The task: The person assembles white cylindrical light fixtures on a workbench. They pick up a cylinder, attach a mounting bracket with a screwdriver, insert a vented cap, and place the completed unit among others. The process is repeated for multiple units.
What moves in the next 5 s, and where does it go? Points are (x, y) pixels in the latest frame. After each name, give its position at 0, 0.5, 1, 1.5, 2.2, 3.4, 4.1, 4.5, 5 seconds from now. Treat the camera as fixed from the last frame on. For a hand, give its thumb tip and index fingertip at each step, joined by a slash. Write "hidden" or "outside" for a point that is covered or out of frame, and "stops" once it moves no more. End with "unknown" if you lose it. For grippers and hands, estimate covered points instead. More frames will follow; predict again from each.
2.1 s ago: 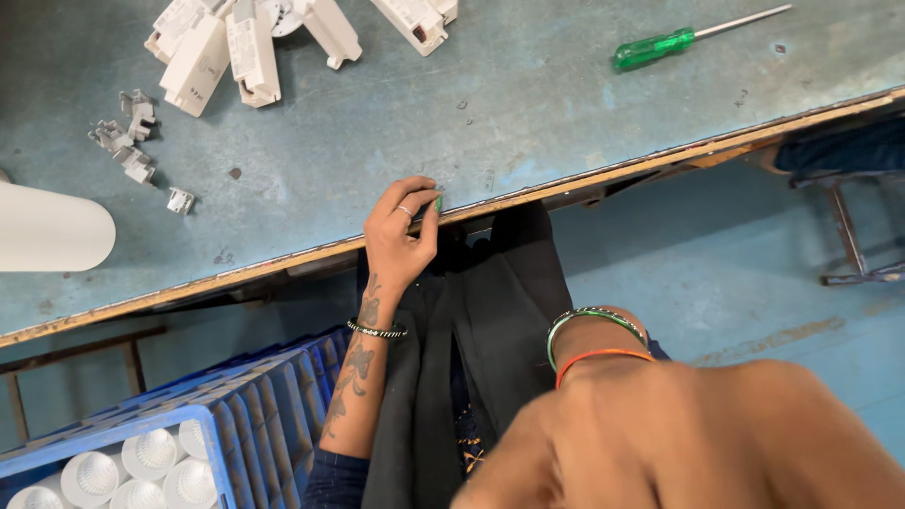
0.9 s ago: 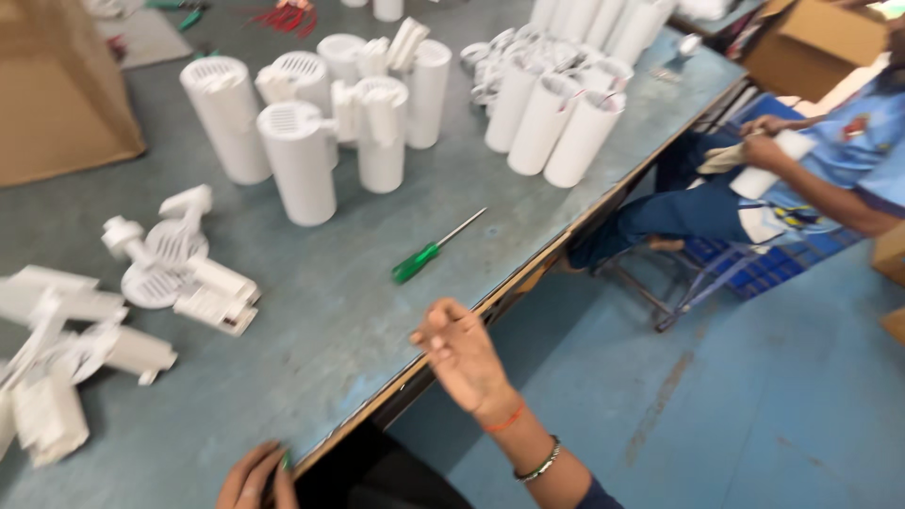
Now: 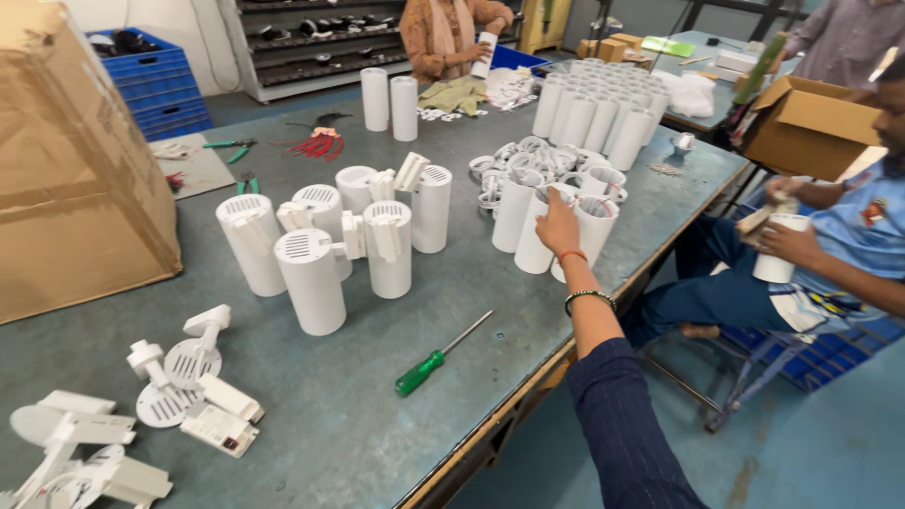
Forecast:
white cylindrical light housing: (539, 232) (516, 243) outside outside outside outside outside outside outside
vented cap with mounting bracket and driver: (194, 362) (194, 362) (194, 362) (194, 362) (194, 362) (194, 362) (194, 362) (194, 362) (293, 344)
right hand: (534, 210)/(540, 175) (533, 207)/(542, 188) (301, 447)/(314, 420) outside/(265, 506) outside outside/(276, 506) outside/(303, 479) (284, 402)/(290, 384) (327, 360)/(328, 344)

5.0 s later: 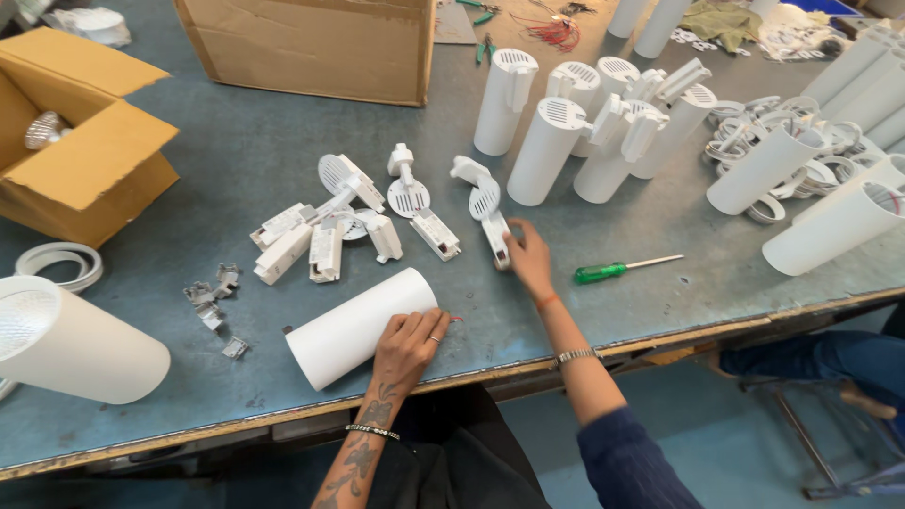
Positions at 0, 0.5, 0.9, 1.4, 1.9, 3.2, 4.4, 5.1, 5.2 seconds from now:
vented cap with mounting bracket and driver: (485, 202) (508, 271) stops
green-handled screwdriver: (624, 267) (624, 267) (624, 267) (627, 275) (640, 266) (528, 292) (507, 292) (508, 286) (508, 284)
left hand: (432, 333)/(442, 313) (440, 348)/(450, 328) (443, 354)/(452, 335) (445, 351)/(447, 338) (442, 348)/(444, 339) (444, 350)/(453, 335) (449, 351)/(454, 337) stops
right hand: (501, 229)/(506, 217) (519, 322)/(512, 306) (471, 349)/(470, 322) (608, 295)/(602, 266) (647, 247)/(669, 238) (594, 246)/(557, 275) (553, 250)/(526, 282) (540, 249)/(514, 285) (535, 251)/(510, 285)

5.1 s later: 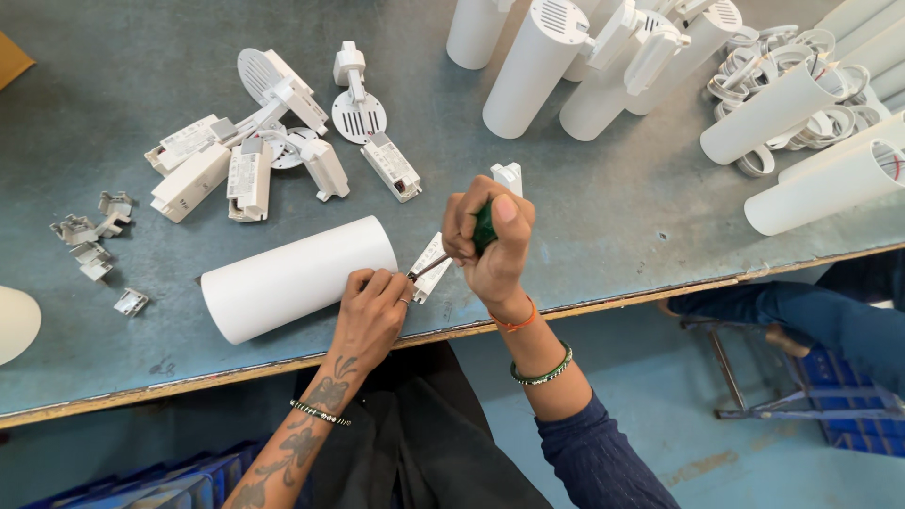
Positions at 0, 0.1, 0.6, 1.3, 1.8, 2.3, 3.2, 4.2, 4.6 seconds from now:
white cylindrical light housing: (298, 279) (296, 279) (293, 275) (300, 265) (292, 262) (289, 263) (283, 266) (285, 267) (292, 263)
green-handled screwdriver: (462, 246) (461, 244) (446, 235) (443, 236) (444, 234) (447, 228) (462, 244) stops
left hand: (404, 302)/(405, 293) (402, 299)/(405, 288) (392, 300)/(404, 279) (371, 272)/(388, 251) (371, 288)/(385, 269) (412, 255)/(427, 239) (375, 281)/(378, 271) (380, 274)/(375, 276) (382, 273)/(384, 271)
right hand: (507, 196)/(473, 235) (501, 198)/(468, 235) (428, 217)/(416, 247) (434, 208)/(422, 239) (429, 218)/(418, 239) (394, 213)/(375, 233) (460, 219)/(436, 245) (461, 220)/(438, 243) (488, 195)/(459, 226)

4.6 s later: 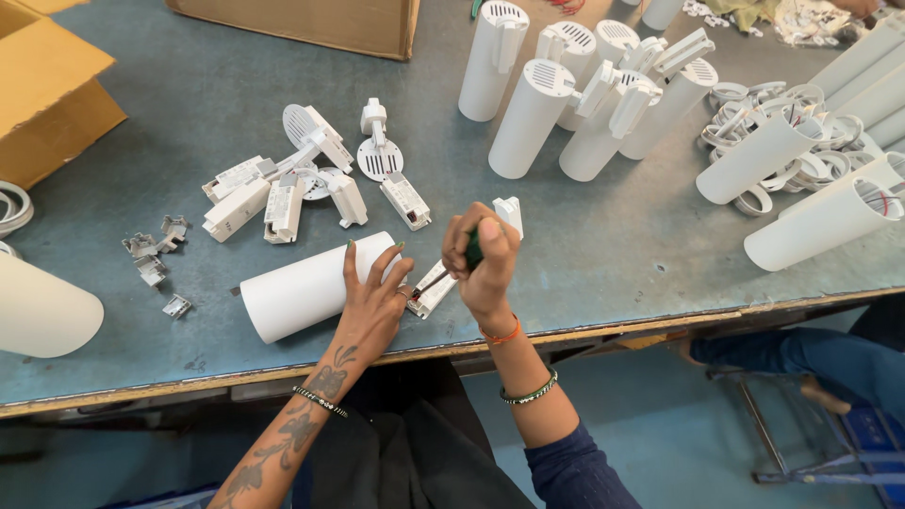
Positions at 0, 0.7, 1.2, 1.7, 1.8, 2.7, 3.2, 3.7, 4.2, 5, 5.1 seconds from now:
white cylindrical light housing: (320, 287) (323, 286) (324, 285) (324, 292) (324, 291) (327, 283) (333, 279) (347, 274) (332, 288) (321, 287) (321, 286)
green-handled screwdriver: (458, 260) (457, 252) (454, 251) (442, 236) (441, 238) (606, 255) (604, 237) stops
small grey terminal cover: (177, 305) (177, 305) (177, 305) (177, 305) (177, 305) (177, 305) (177, 305) (361, 301) (507, 298) (512, 285) (512, 284)
left hand: (400, 299)/(402, 297) (404, 300)/(404, 301) (406, 299)/(403, 303) (413, 307)/(415, 295) (413, 307)/(414, 293) (405, 305)/(412, 286) (419, 297)/(421, 279) (428, 297)/(425, 288) (415, 304)/(417, 290) (403, 307)/(404, 294) (402, 307)/(402, 292)
right hand: (491, 220)/(467, 250) (496, 207)/(470, 238) (490, 203)/(465, 237) (464, 196)/(443, 231) (462, 201)/(442, 234) (554, 246)/(546, 221) (335, 245)/(322, 235) (211, 334)/(197, 327) (513, 295)/(507, 287) (514, 294)/(505, 278) (513, 297)/(508, 271)

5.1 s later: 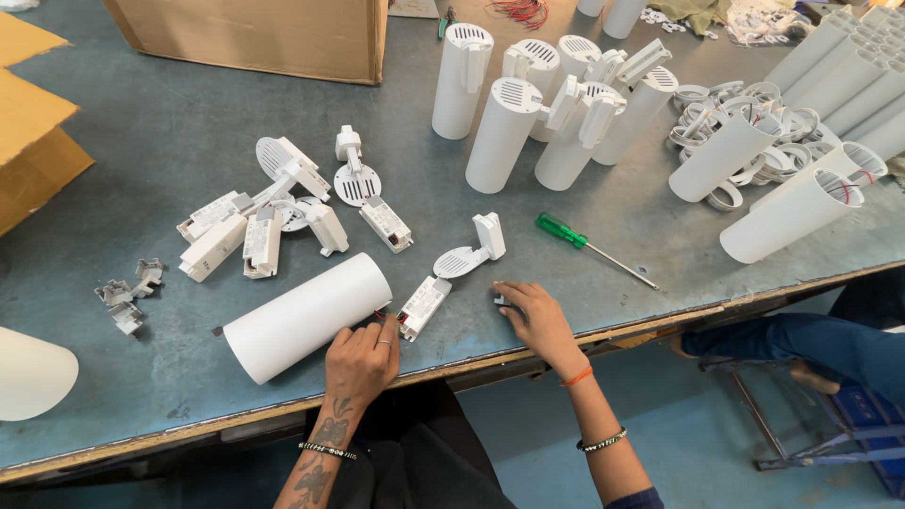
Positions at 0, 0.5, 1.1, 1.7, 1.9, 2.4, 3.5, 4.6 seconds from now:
white cylindrical light housing: (307, 317) (310, 317) (318, 317) (323, 317) (324, 316) (329, 313) (329, 318) (320, 318)
vented cap with mounting bracket and driver: (455, 263) (455, 263) (451, 263) (465, 269) (463, 268) (465, 267) (469, 263) (486, 292)
small grey terminal cover: (501, 298) (447, 308) (411, 323) (410, 311) stops
left hand: (392, 330)/(391, 315) (394, 335)/(392, 319) (413, 343)/(390, 313) (415, 322)/(399, 308) (415, 322)/(400, 308) (418, 318)/(401, 303) (419, 326)/(397, 300) (412, 333)/(396, 306)
right hand: (502, 311)/(495, 285) (453, 322)/(447, 294) (417, 313)/(409, 298) (431, 310)/(409, 288) (429, 318)/(413, 289) (420, 310)/(408, 290) (420, 315)/(409, 293) (406, 325)/(407, 307)

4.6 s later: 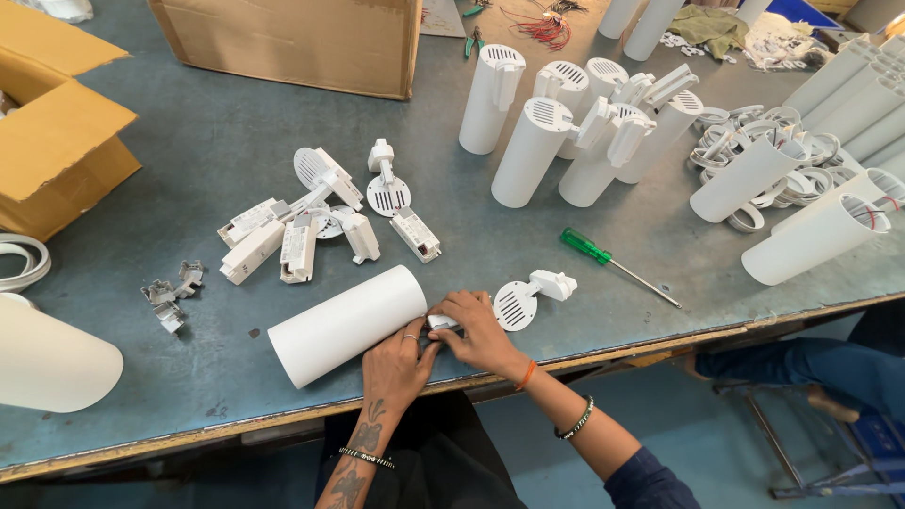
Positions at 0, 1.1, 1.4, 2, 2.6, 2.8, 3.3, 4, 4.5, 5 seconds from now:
white cylindrical light housing: (348, 325) (347, 325) (346, 325) (343, 323) (352, 317) (397, 290) (427, 297) (434, 312) stops
vented cap with mounting bracket and driver: (515, 305) (515, 306) (515, 308) (512, 303) (528, 265) (568, 207) (516, 194) (485, 179) (445, 225) (456, 243)
small grey terminal cover: (437, 324) (436, 323) (435, 324) (435, 322) (447, 313) (476, 307) (494, 314) (476, 298) hidden hidden
left hand: (436, 344)/(421, 316) (432, 345)/(421, 318) (432, 345)/(422, 320) (403, 319)/(389, 283) (392, 328)/(379, 261) (422, 317)/(373, 253) (454, 314)/(403, 251) (438, 287)/(390, 221) (433, 257)/(424, 225) (437, 298)/(411, 211)
right hand: (431, 335)/(432, 317) (426, 337)/(430, 317) (425, 337)/(427, 317) (577, 297)/(551, 261) (569, 249)/(576, 216) (631, 170)/(674, 136) (561, 111)/(591, 65) (525, 105)/(547, 60) (481, 178)/(493, 143) (474, 197)/(485, 155)

